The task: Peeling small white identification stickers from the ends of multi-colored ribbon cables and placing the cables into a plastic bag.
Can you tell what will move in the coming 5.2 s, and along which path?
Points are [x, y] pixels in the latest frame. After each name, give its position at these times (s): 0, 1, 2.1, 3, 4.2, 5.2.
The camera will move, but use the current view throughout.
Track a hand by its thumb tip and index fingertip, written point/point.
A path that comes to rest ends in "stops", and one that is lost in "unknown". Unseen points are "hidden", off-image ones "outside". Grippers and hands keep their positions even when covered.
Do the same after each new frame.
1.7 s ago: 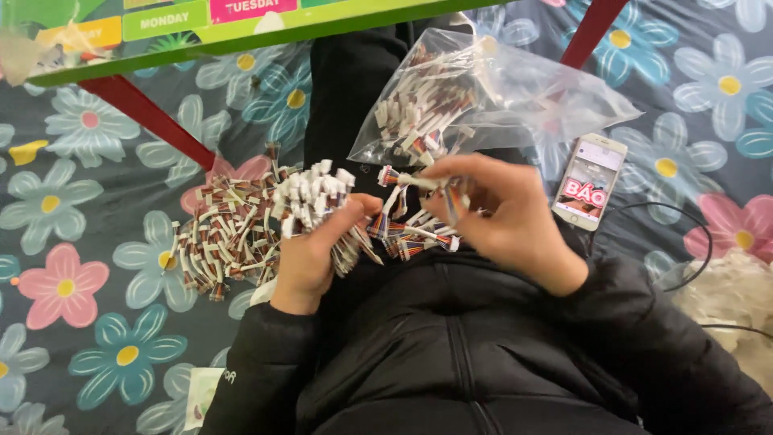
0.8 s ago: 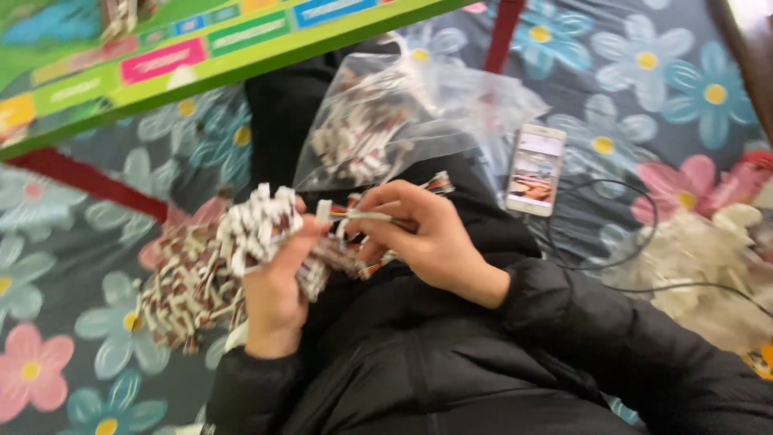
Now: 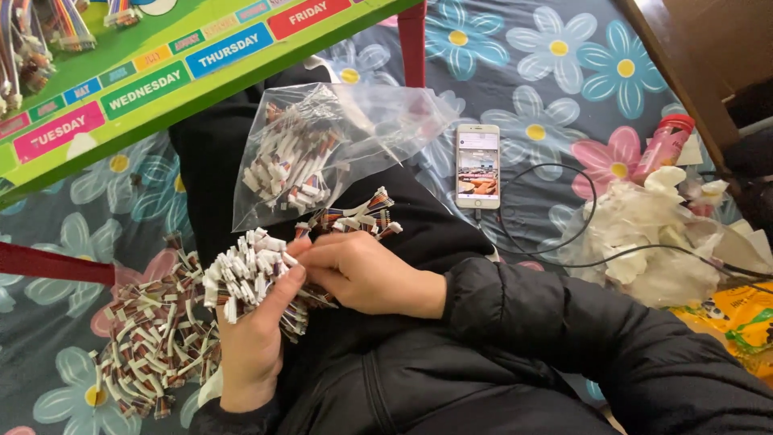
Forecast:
large bundle of ribbon cables with white connectors: [254, 275] [222, 283] [237, 291] [228, 303] [260, 294] [260, 295]
multi-colored ribbon cable with white sleeve: hidden hidden [402, 260] [365, 282] stops
left hand: [299, 277]/[290, 245] [255, 277]/[245, 261] [281, 291]/[270, 271] [276, 297]/[258, 290] [288, 285]/[267, 262] [282, 300]/[272, 278]
right hand: [311, 276]/[299, 268] [300, 226]/[282, 241] [443, 243]/[432, 236] [320, 260]/[320, 253] [299, 255]/[311, 252] [366, 241]/[358, 239]

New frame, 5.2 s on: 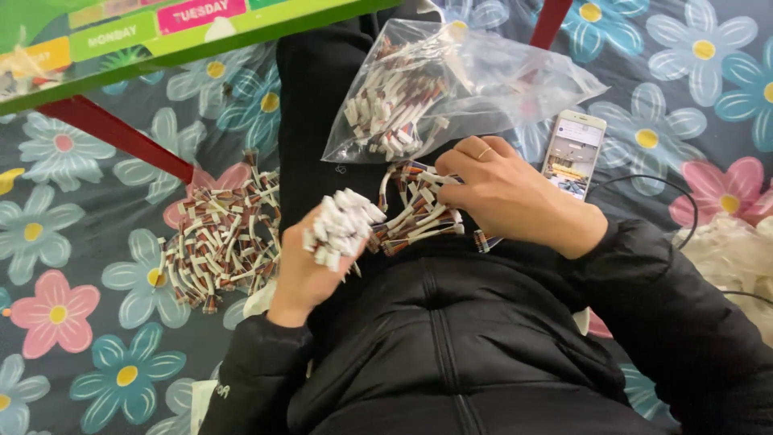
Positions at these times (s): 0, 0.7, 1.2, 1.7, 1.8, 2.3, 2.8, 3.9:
large bundle of ribbon cables with white connectors: [342, 230] [383, 230] [343, 222] [360, 223] [346, 223] [379, 202] [350, 188] [382, 224]
multi-colored ribbon cable with white sleeve: hidden hidden hidden [452, 203] [453, 197] [447, 202] [433, 215] [428, 205]
left hand: [361, 240]/[356, 216] [396, 240]/[387, 218] [359, 234]/[347, 207] [364, 239]/[355, 215] [367, 234]/[356, 217] [417, 232]/[409, 193] [397, 209]/[390, 176] [411, 241]/[401, 202]
right hand: [459, 204]/[453, 199] [421, 201]/[389, 150] [467, 207]/[456, 181] [462, 201]/[465, 190] [458, 200]/[458, 189] [450, 216]/[436, 204] [474, 207]/[459, 214] [434, 225]/[433, 200]

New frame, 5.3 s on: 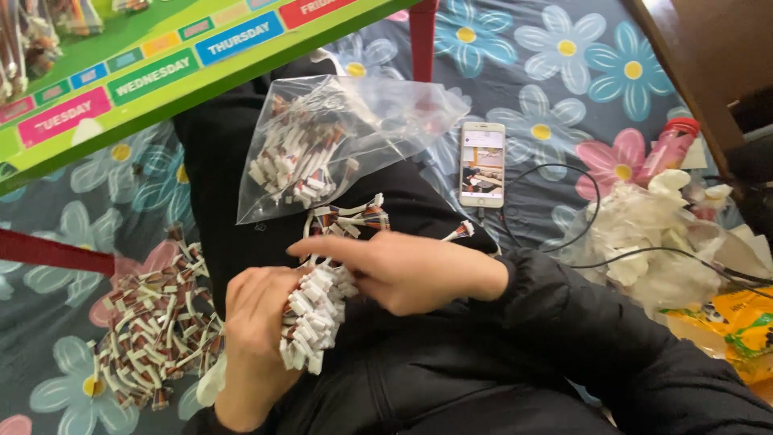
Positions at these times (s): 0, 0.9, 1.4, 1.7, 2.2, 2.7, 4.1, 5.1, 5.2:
large bundle of ribbon cables with white connectors: [314, 314] [300, 321] [234, 292] [268, 284] [288, 335] [249, 286] [274, 316] [281, 306] [259, 308]
few multi-colored ribbon cables: hidden hidden [341, 217] [346, 214] [353, 211] [328, 201] [318, 272] hidden hidden
left hand: [323, 310]/[312, 275] [318, 327]/[320, 288] [294, 313]/[285, 258] [316, 317]/[312, 275] [325, 360]/[324, 318] [291, 301]/[309, 270] [318, 326]/[304, 280] [316, 319]/[300, 279] [303, 317]/[285, 277]
right hand: [367, 283]/[301, 246] [381, 247]/[342, 221] [375, 245]/[349, 233] [358, 237]/[332, 232] [372, 210]/[370, 203] [362, 211]/[367, 205] [336, 281]/[327, 277] [428, 62]/[402, 60] [409, 37]/[381, 34]

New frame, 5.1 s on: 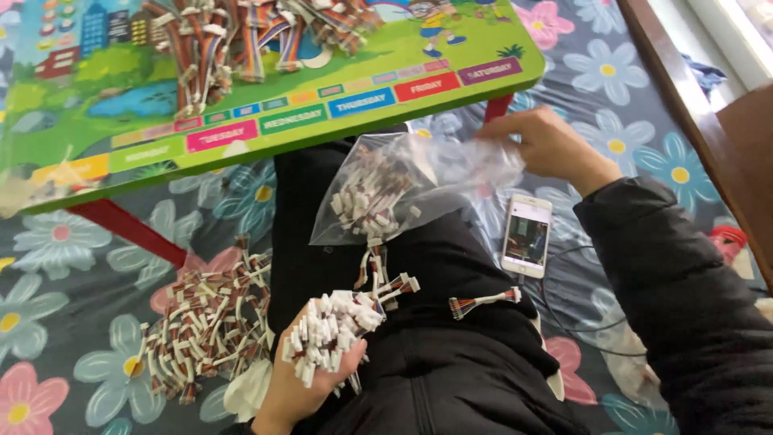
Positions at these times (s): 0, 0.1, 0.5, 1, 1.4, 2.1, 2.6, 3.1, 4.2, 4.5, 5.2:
large bundle of ribbon cables with white connectors: [332, 332] [314, 330] [279, 296] [308, 269] [278, 318] [296, 285] hidden hidden hidden hidden hidden
clear plastic zip bag with cables: [405, 184] [403, 184] [400, 156] [389, 212] [332, 250] [319, 268] [302, 284] [306, 273] [369, 174] [412, 159] [369, 230]
multi-colored ribbon cable with white sleeve: [486, 301] [486, 301] [486, 301] [486, 301] [486, 301] [486, 301] [486, 301] [486, 301] [486, 301] [486, 301] [453, 289]
left hand: [361, 351]/[353, 311] [350, 346]/[341, 307] [351, 335]/[319, 241] [340, 286]/[354, 254] [311, 340]/[308, 314] [311, 267]/[339, 254] [336, 294]/[323, 247] [335, 287]/[350, 238] [407, 136]/[410, 125] [393, 198]/[410, 159] [441, 313]/[452, 278]
right hand: [493, 146]/[472, 140] [484, 127]/[461, 121] [377, 45]/[364, 42] [353, 148]/[335, 128] [297, 315]/[257, 247] [297, 359]/[230, 289] [301, 408]/[233, 363] [356, 327]/[313, 230] [461, 66]/[454, 66] [492, 258]/[484, 239] [465, 286]/[454, 303]

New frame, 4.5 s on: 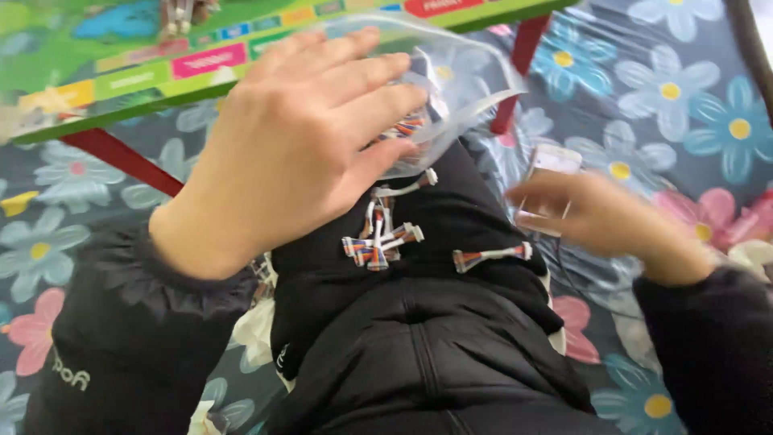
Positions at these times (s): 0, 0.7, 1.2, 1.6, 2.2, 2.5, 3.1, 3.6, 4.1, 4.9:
clear plastic zip bag with cables: [429, 97] [377, 184] stops
multi-colored ribbon cable with white sleeve: [493, 255] [467, 251] [449, 265] [441, 258] [438, 256] [448, 249] [443, 254] [443, 259] [440, 269] [438, 264]
left hand: [404, 144]/[425, 94] [454, 278]/[470, 240] [441, 267]/[430, 277] [425, 245]/[427, 291] [433, 238]/[423, 287] [429, 253]/[420, 272] [419, 252]/[427, 293] [414, 272]/[419, 309] [408, 303]/[433, 283] [411, 285]/[432, 266]
right hand: [517, 220]/[510, 199] [484, 250]/[471, 267] [459, 273]/[445, 285] [462, 267]/[444, 277] [459, 265]/[439, 272] [459, 261]/[441, 266] [473, 253]/[462, 274] [470, 261]/[446, 266] [465, 271]/[451, 270] [469, 258]/[451, 265]

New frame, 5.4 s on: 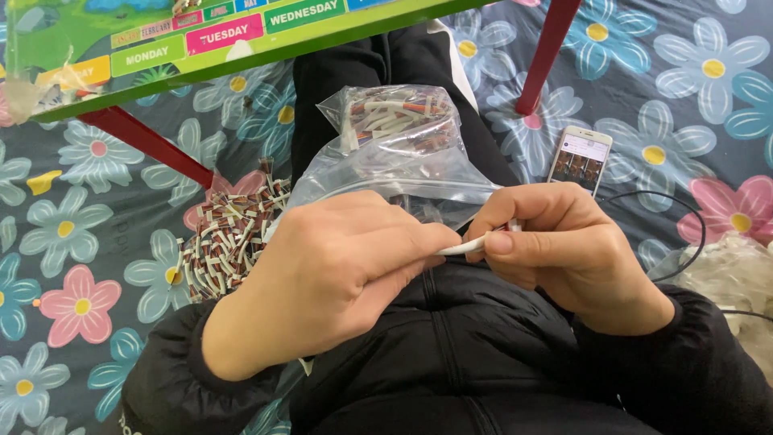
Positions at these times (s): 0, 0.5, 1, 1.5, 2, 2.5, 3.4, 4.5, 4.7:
clear plastic zip bag with cables: [394, 160] [394, 160] [376, 156] [360, 71] [409, 97] stops
multi-colored ribbon cable with white sleeve: [463, 248] [450, 241] [365, 270] [357, 184] hidden hidden hidden hidden hidden
small cluster of ribbon cables: hidden hidden [389, 231] [389, 231] [389, 231] [389, 231] [389, 231] [422, 217] [408, 209]
left hand: [428, 261]/[452, 240] [448, 241]/[430, 253] [349, 281]/[376, 255] [377, 200]/[357, 209] [423, 175]/[410, 175] [387, 168]/[375, 190] [372, 208]/[374, 191] [421, 233]/[413, 214] [410, 231]/[412, 208]
right hand: [495, 240]/[476, 251] [465, 245]/[447, 251] [444, 179]/[443, 127] [415, 27]/[412, 3] [435, 148]/[426, 142] [410, 184]/[425, 196] [382, 130]/[394, 163] [376, 142]/[386, 152] [382, 150]/[390, 156]

